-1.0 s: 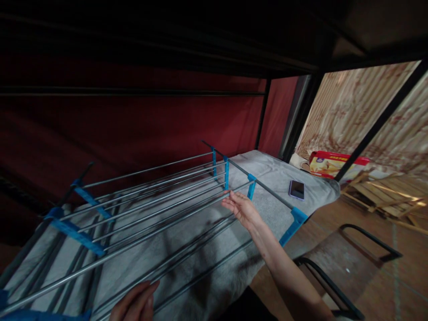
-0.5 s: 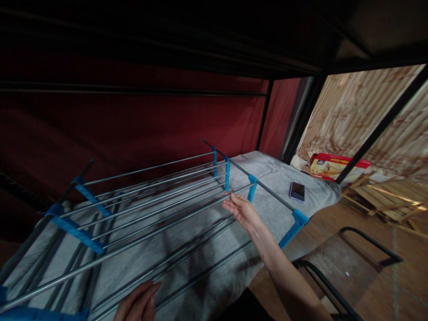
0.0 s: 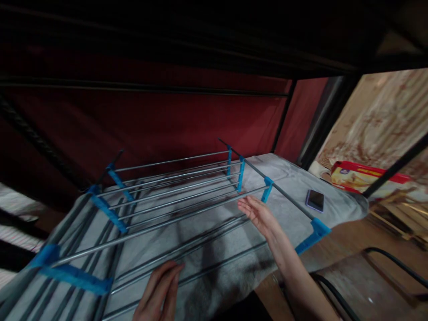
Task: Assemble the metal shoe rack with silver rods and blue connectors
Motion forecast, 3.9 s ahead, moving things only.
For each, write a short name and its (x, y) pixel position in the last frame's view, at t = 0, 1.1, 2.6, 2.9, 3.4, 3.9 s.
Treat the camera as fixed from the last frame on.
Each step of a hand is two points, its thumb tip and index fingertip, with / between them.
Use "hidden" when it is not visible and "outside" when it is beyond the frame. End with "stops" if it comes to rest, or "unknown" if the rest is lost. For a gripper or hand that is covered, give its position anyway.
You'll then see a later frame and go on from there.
metal shoe rack with blue connectors: (181, 212) (195, 206) (191, 214) (186, 219) stops
silver metal rod: (181, 218) (196, 212) (182, 220) stops
left hand: (180, 281)/(187, 267) (231, 202)/(240, 195) (208, 239)/(218, 227) (211, 240)/(216, 230) unknown
right hand: (247, 198)/(246, 199) (267, 197)/(268, 186) (259, 221)/(262, 212) (248, 238)/(248, 227) (184, 249)/(173, 244) (155, 266)/(148, 270)

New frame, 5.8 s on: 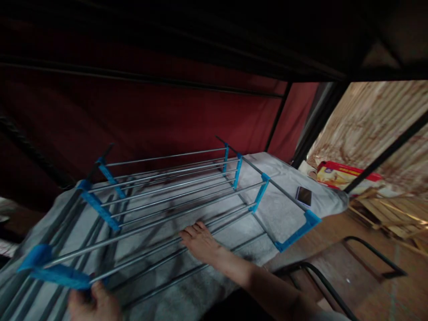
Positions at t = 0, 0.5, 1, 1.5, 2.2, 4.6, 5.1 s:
right hand: (180, 245)/(179, 238) (186, 250)/(174, 245) (183, 256)/(176, 254) (182, 256)/(176, 254) (181, 255)/(174, 257) (258, 219)/(259, 212) unknown

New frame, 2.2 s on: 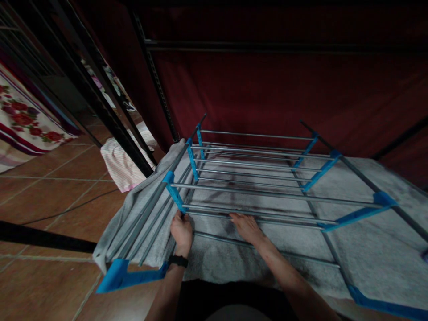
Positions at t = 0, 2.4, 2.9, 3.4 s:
right hand: (234, 221)/(228, 219) (330, 239)/(335, 232) unknown

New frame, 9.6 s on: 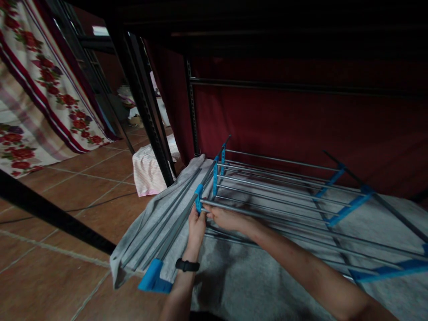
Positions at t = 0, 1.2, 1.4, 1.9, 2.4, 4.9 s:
metal shoe rack with blue connectors: (271, 214) (271, 215) (271, 215) (272, 215) (272, 214) (297, 210)
silver metal rod: (288, 224) (288, 224) (288, 224) (288, 224) (292, 221) (292, 205)
left hand: (205, 209)/(205, 204) (205, 210)/(205, 202) (205, 210)/(205, 201) (203, 212)/(196, 200) (204, 199)/(203, 194) unknown
right hand: (206, 217)/(198, 207) (207, 216)/(198, 211) (207, 216)/(200, 213) (223, 230)/(209, 218) (226, 207)/(221, 203) (271, 215)/(268, 213)

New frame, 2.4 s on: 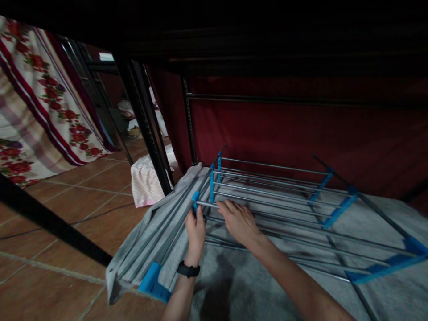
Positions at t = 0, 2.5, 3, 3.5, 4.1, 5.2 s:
metal shoe rack with blue connectors: (266, 218) (288, 213) (288, 213) (288, 213) (284, 217) (284, 215)
silver metal rod: (284, 224) (281, 208) (294, 210) (289, 211) (286, 215) (283, 214)
right hand: (221, 212)/(217, 209) (263, 219)/(260, 217) (285, 225)/(281, 218) (399, 268)/(404, 255) (395, 248)/(391, 240) (394, 250)/(383, 245)

